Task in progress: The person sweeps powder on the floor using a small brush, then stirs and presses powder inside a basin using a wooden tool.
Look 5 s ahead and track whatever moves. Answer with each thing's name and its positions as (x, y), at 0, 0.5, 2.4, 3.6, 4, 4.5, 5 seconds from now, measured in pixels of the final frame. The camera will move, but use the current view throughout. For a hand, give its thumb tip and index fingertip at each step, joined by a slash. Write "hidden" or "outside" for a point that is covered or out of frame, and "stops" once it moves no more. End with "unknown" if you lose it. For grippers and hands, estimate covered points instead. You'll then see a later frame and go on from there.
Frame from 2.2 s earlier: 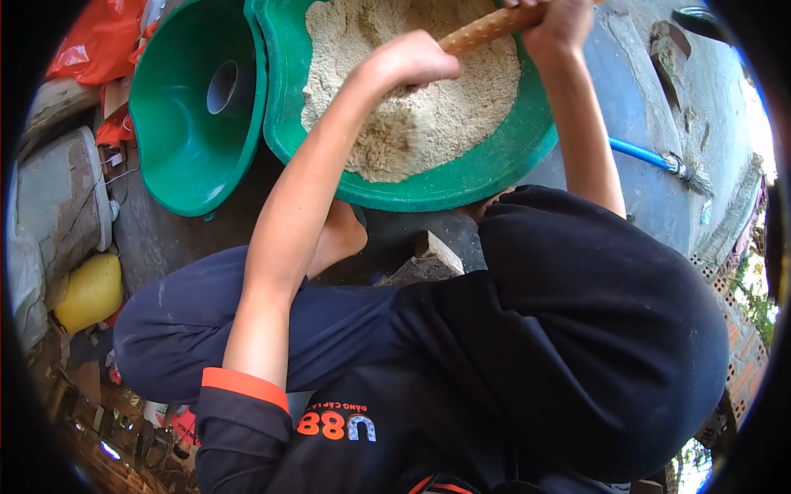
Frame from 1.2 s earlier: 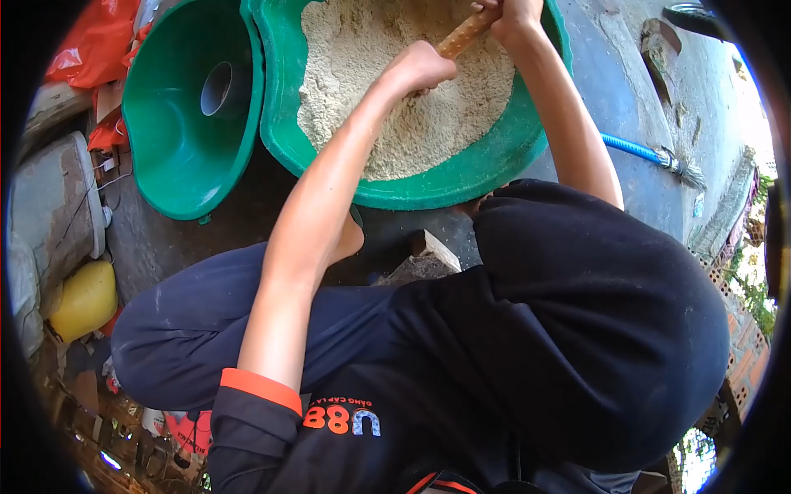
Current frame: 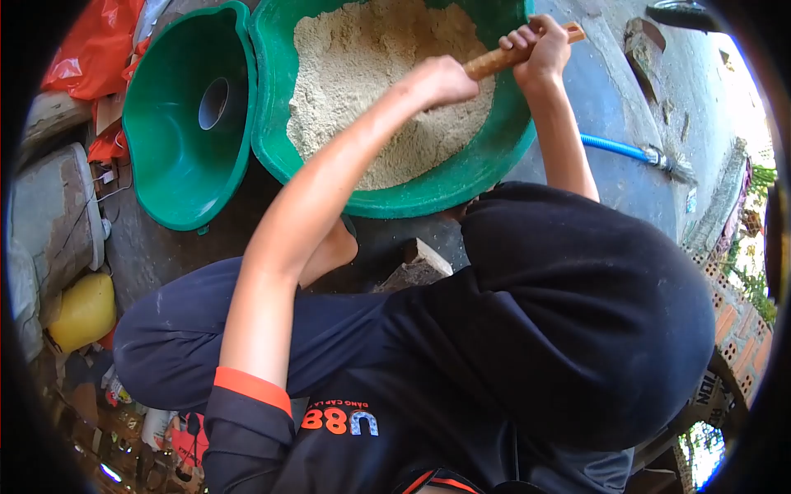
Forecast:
wooden-handled stirring tool: (476, 69) hidden (443, 37) hidden (421, 48) (402, 38) (383, 30)
left hand: (472, 88)/(450, 92) (448, 2)/outside (443, 50)/(429, 53) outside (424, 62)/(414, 72) outside (387, 40)/(379, 51)
right hand: (533, 15)/(538, 27) outside outside/(595, 35) outside outside unknown

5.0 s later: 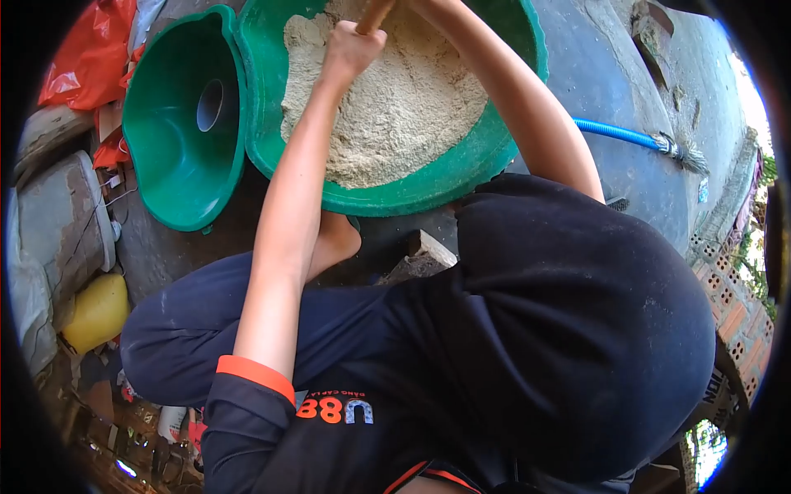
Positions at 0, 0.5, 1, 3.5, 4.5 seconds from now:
wooden-handled stirring tool: (370, 22) (407, 18) (356, 30) (525, 17) (472, 53)
left hand: (378, 32)/(371, 43) (407, 46)/(391, 45) (371, 48)/(363, 58) (544, 32)/(526, 41) (490, 50)/(481, 56)

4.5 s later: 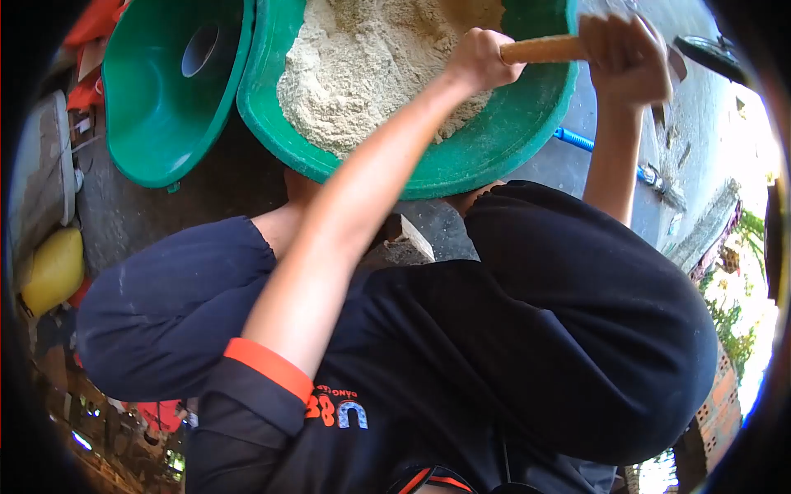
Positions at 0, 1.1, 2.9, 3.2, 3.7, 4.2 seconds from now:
wooden-handled stirring tool: (517, 52) (444, 46) (396, 60) (442, 20) (425, 59) (488, 15)
left hand: (526, 52)/(514, 56) (458, 57)/(443, 58) (415, 73)/(377, 86) (478, 25)/(458, 23) (448, 89)/(416, 90) (509, 41)/(494, 27)
right hand: (641, 28)/(640, 70) (553, 25)/(551, 75) outside/(540, 15) outside/(533, 25) outside/(588, 11) (672, 12)/(633, 66)

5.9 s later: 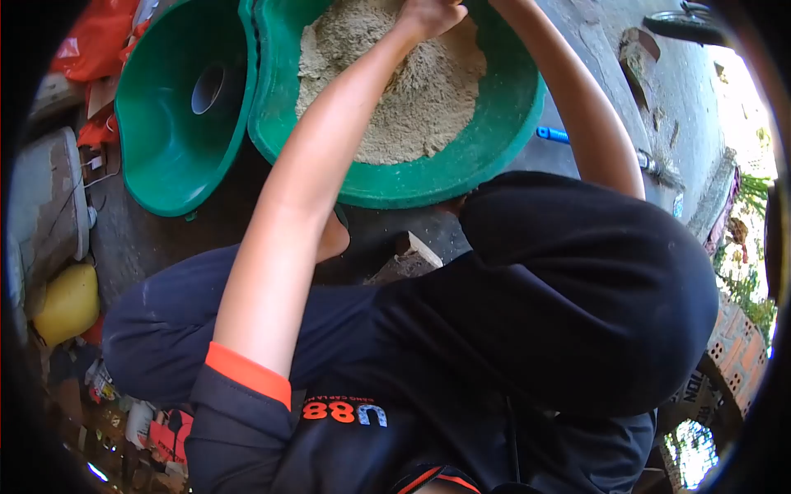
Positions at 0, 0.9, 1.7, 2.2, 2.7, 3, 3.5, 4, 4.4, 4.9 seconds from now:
wooden-handled stirring tool: hidden hidden hidden hidden hidden hidden (464, 72) (457, 66) (451, 62) outside
left hand: (461, 6)/(448, 6) outside outside (429, 9)/(410, 12) (467, 31)/(442, 32) (484, 9)/(471, 11) (463, 90)/(448, 92) outside (454, 73)/(441, 79) outside

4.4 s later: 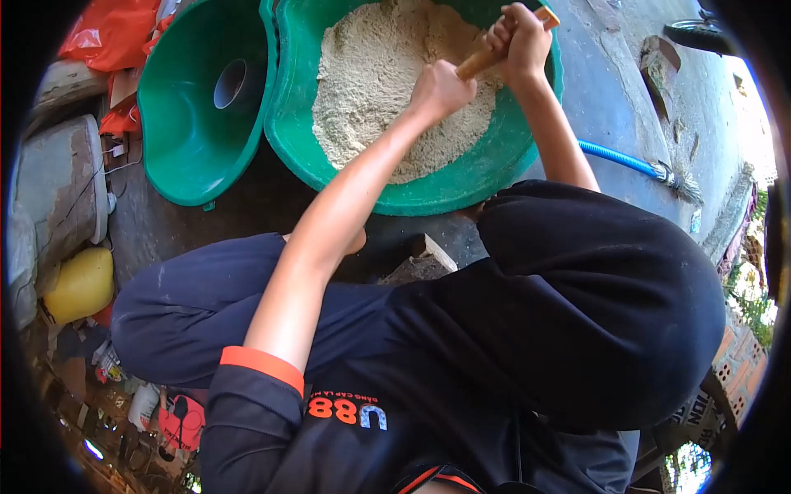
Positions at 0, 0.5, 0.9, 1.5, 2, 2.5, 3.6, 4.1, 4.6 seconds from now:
wooden-handled stirring tool: (470, 67) (639, 4) (488, 64) outside (471, 84) outside (442, 1) (427, 62) outside
left hand: (473, 78)/(461, 83) outside (498, 72)/(489, 75) (462, 1)/outside (460, 95)/(450, 93) outside/(464, 4) outside (427, 78)/(415, 80) (461, 1)/(443, 0)
right hand: (507, 5)/(512, 23) outside outside/(509, 5) outside/(518, 1) (530, 43)/(536, 62) (624, 1)/(602, 8) outside/(549, 24) (495, 0)/(508, 26) outside/(510, 11)

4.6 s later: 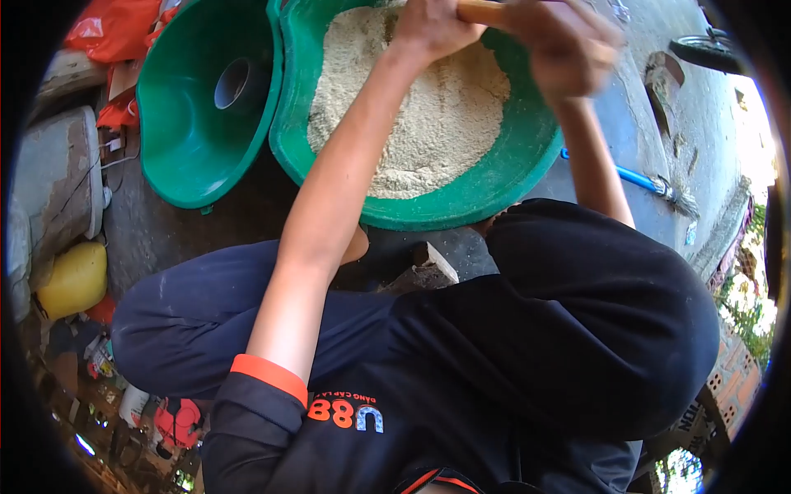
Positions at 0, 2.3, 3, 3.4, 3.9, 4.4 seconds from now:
wooden-handled stirring tool: (472, 11) (394, 79) (538, 36) (424, 107) (490, 45) (480, 109)
left hand: (485, 14)/(466, 11) (397, 91)/(388, 97) (501, 53)/(474, 41) (443, 122)/(419, 128) (511, 52)/(488, 49) (499, 128)/(482, 128)
right hand: (536, 3)/(544, 35) outside/(519, 26) unknown

